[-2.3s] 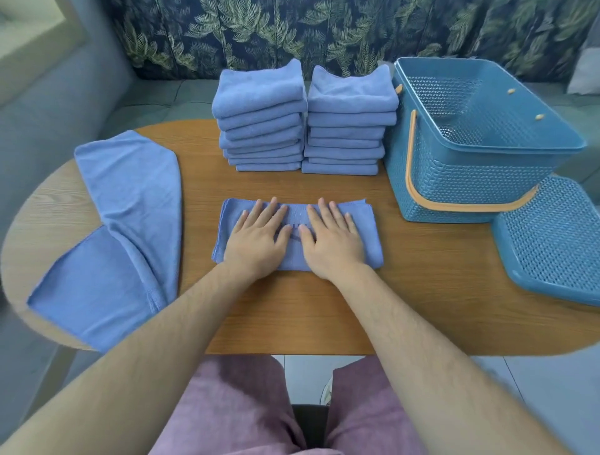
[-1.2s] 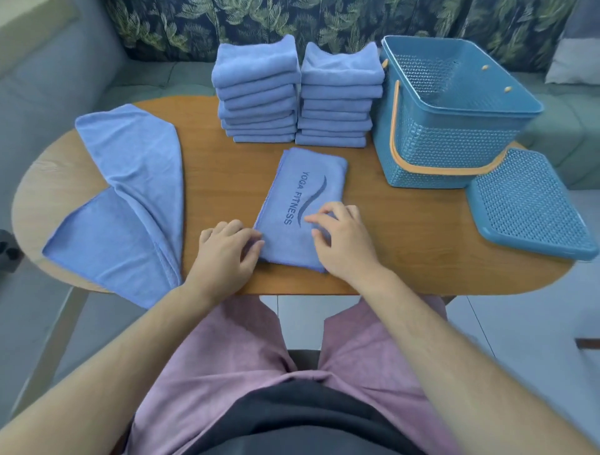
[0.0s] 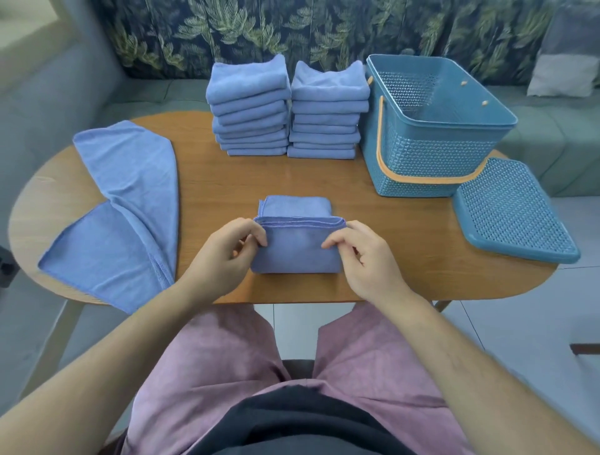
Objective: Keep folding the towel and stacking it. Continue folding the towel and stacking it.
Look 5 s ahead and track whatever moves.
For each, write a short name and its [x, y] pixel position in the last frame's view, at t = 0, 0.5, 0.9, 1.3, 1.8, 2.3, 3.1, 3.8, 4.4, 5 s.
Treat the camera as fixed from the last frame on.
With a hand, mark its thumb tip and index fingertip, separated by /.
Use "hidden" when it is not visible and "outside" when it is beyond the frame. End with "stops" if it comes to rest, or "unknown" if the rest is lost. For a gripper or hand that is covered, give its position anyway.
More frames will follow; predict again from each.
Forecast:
blue towel with printed logo: [298, 238] [294, 224] [295, 225] [294, 225] [299, 229] [329, 65] [329, 71] stops
blue towel: [124, 214] [124, 214] [124, 214] [124, 214] [124, 214] [124, 214] [124, 214] [124, 214] [147, 215] [245, 230]
left hand: [253, 238]/[264, 244] [278, 216]/[271, 203] [290, 210]/[291, 191] [282, 210]/[279, 190] [276, 235]/[276, 215] [305, 63]/[306, 39] [322, 84]/[320, 89] [210, 119]/[214, 121] [152, 208]/[145, 200] [211, 208]/[224, 203]
right hand: [346, 243]/[328, 247] [314, 216]/[317, 200] [303, 211]/[304, 192] [307, 212]/[314, 193] [332, 235]/[318, 216] [370, 65]/[356, 42] [334, 87]/[333, 91] [219, 116]/[215, 108] [162, 201]/[163, 195] [261, 202]/[285, 217]

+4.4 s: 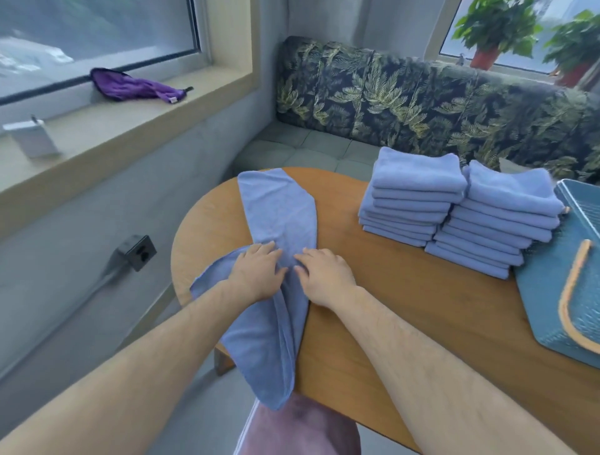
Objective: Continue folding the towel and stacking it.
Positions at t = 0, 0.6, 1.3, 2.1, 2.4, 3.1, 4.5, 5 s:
blue towel: [279, 272] [379, 337] [419, 366] [415, 360] [412, 359] [416, 375] [443, 394] [550, 289]
left hand: [285, 267]/[279, 254] [345, 294]/[358, 292] [414, 265]/[423, 257] [398, 304]/[408, 278] [391, 292]/[377, 281] [384, 324]/[402, 292] [390, 254]/[386, 248] [404, 163]/[432, 122]
right hand: [298, 266]/[297, 257] [399, 308]/[421, 335] [423, 291]/[421, 293] [466, 332]/[468, 320] [481, 329]/[477, 332] [486, 342]/[481, 341] [578, 301]/[571, 312] outside

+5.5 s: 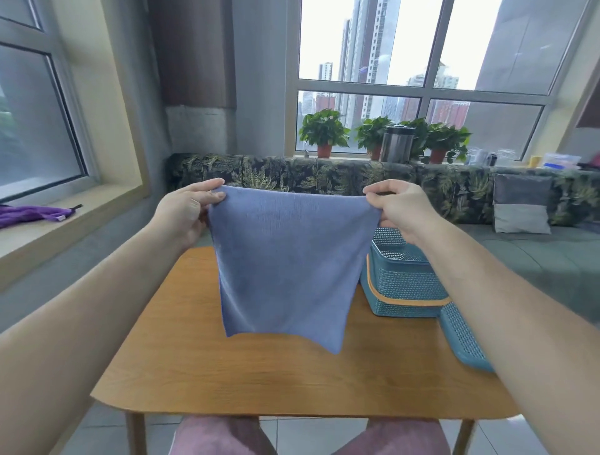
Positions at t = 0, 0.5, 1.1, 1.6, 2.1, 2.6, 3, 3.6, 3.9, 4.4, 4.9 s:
blue towel: [291, 263] [310, 277] [305, 236] [301, 323] [300, 337] [300, 357] [300, 369] [304, 377] [305, 376] [303, 376] [299, 375]
left hand: [225, 198]/[224, 183] [241, 214]/[241, 195] [236, 196]/[240, 198] [236, 340]/[238, 340] [268, 346]/[265, 352] [296, 375]/[288, 349] [296, 347]/[293, 328] [290, 325]/[289, 318] [288, 324]/[289, 318] [286, 324]/[285, 318] [256, 323]/[254, 325]
right hand: [366, 196]/[364, 193] [382, 226]/[380, 212] [373, 212]/[367, 213] [371, 351]/[363, 351] [352, 341]/[353, 353] [315, 374]/[324, 347] [312, 348]/[314, 328] [339, 321]/[336, 311] [339, 326]/[332, 307] [337, 319]/[332, 321] [342, 326]/[336, 311]

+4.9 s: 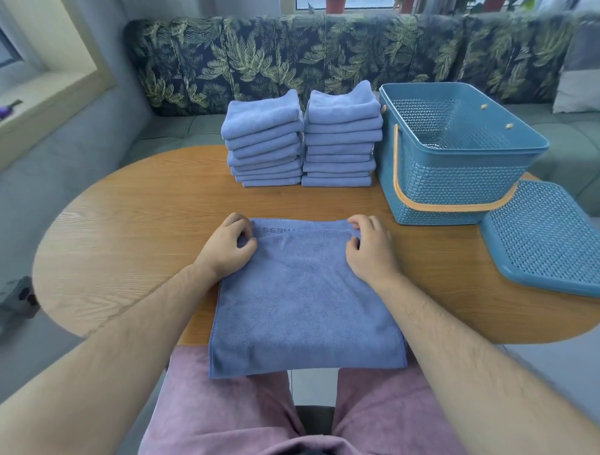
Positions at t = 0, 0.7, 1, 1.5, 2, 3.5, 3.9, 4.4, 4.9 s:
blue towel: [305, 296] [307, 293] [305, 291] [304, 292] [305, 294] [298, 274] [279, 171] [286, 204] [281, 141]
left hand: [250, 240]/[247, 243] [243, 232]/[242, 233] [247, 227]/[247, 228] [245, 225]/[243, 228] [247, 230]/[249, 233] [231, 191]/[212, 200] [177, 97]/[156, 102] [159, 71]/[152, 58] [169, 105]/[170, 108]
right hand: [357, 239]/[349, 222] [366, 232]/[366, 230] [372, 230]/[370, 228] [368, 226]/[369, 234] [364, 229]/[364, 232] [372, 190]/[374, 193] [388, 107]/[387, 111] [422, 71]/[427, 49] [392, 103]/[389, 100]

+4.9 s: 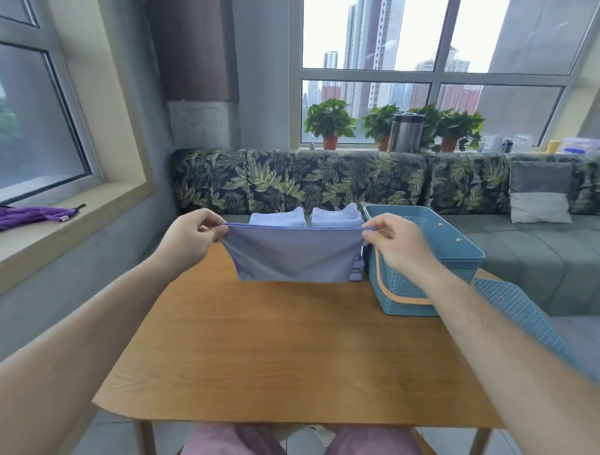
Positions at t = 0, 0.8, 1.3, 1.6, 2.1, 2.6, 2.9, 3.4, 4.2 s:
blue towel: [294, 252] [296, 338] [296, 328] [295, 327] [297, 330] [294, 328] [308, 337] [311, 354] [309, 350]
left hand: [224, 228]/[224, 230] [239, 310]/[240, 312] [247, 303]/[239, 305] [298, 321]/[298, 310] [264, 322]/[262, 305] [258, 331]/[255, 318] [275, 367]/[275, 359] [281, 431]/[288, 398] [284, 336]/[292, 332]
right hand: [366, 232]/[364, 230] [355, 313]/[355, 314] [346, 304]/[347, 304] [298, 317]/[296, 302] [332, 319]/[337, 304] [298, 348]/[300, 349] [325, 361]/[315, 358] [348, 429]/[332, 403] [333, 337]/[324, 332]

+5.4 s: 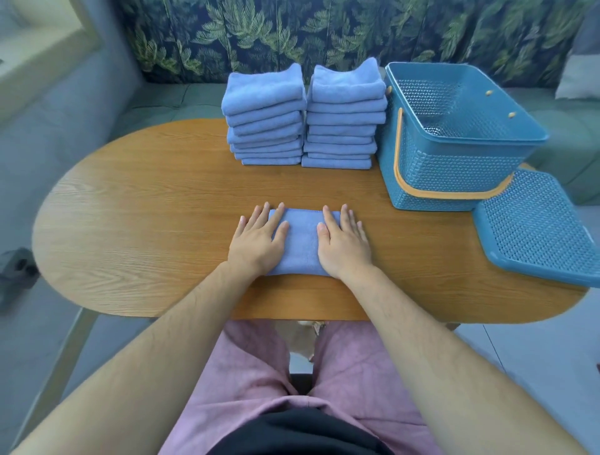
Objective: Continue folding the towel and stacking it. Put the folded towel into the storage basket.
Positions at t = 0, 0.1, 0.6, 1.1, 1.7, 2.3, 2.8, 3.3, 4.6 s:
blue towel: [302, 242] [299, 242] [308, 251] [307, 199] [306, 190] outside [458, 75] [414, 127] [433, 64]
left hand: [285, 224]/[281, 205] [274, 225]/[270, 206] [284, 249]/[290, 229] [300, 206]/[302, 195] [294, 198]/[297, 187] [367, 28]/[366, 14] [438, 103]/[445, 88] [415, 148]/[402, 141] [279, 69]/[268, 67]
right hand: [322, 224]/[329, 207] [325, 227]/[334, 209] [341, 253]/[321, 233] [317, 203]/[317, 189] [322, 203]/[319, 188] [407, 27]/[402, 19] [474, 94]/[462, 90] [418, 133]/[420, 116] [307, 80]/[299, 58]

